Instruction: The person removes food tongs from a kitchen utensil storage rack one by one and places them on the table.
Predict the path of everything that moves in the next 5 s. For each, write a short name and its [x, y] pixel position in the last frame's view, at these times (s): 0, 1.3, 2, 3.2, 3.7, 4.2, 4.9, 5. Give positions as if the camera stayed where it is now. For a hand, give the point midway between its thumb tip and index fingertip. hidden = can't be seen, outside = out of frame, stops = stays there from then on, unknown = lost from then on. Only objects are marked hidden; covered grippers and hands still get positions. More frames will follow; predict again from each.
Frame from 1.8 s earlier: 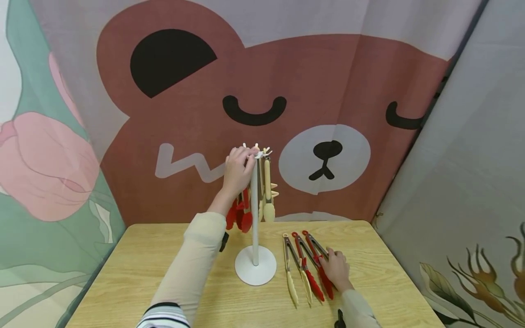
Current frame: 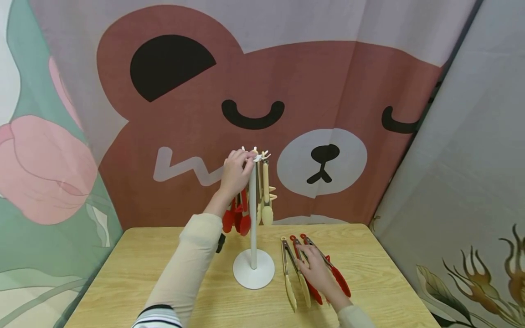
right hand: [297, 254] [293, 253] [290, 243] [283, 208] [280, 199] [276, 195] stops

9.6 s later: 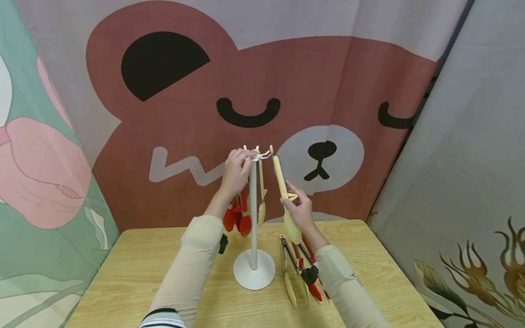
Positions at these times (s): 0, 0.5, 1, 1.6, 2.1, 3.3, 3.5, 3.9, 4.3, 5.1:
cream silicone-tipped tongs: [284, 189] [287, 191] [291, 197] [295, 205] [299, 211] [308, 224] [310, 227] [313, 230] [323, 231] [331, 236]
right hand: [287, 190] [291, 192] [294, 198] [298, 206] [301, 212] [310, 226] [311, 233] [316, 241] [325, 243] [333, 248]

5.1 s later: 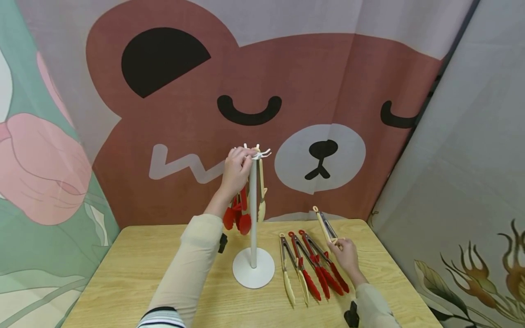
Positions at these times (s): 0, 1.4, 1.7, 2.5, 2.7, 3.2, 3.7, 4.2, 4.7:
cream silicone-tipped tongs: [331, 236] [335, 249] [336, 249] [333, 248] [334, 249] [334, 251] stops
right hand: [333, 248] [334, 253] [334, 253] [332, 255] [333, 256] [334, 258] [334, 254] [335, 248] [328, 244]

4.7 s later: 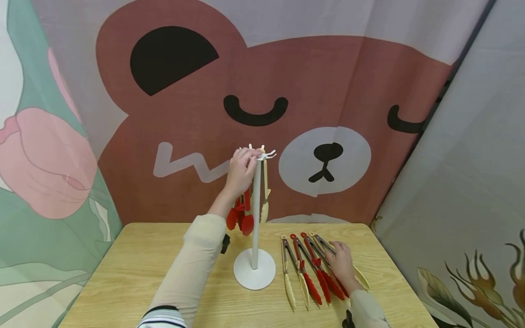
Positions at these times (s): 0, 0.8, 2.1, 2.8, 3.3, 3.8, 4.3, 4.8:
left hand: [261, 155] [261, 155] [261, 155] [261, 155] [261, 155] [260, 153] [255, 154] [252, 171]
right hand: [330, 247] [311, 249] [284, 252] stops

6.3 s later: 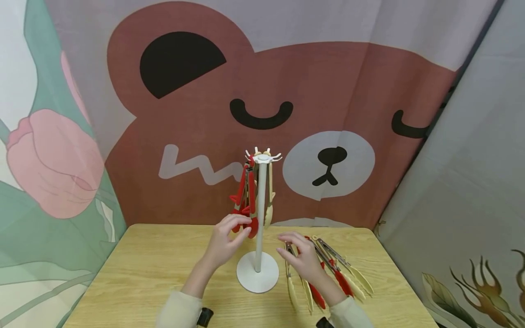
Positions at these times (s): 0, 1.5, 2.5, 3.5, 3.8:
left hand: [254, 227] [252, 235] stops
right hand: [280, 245] [279, 184] [270, 158] [268, 161] [268, 162]

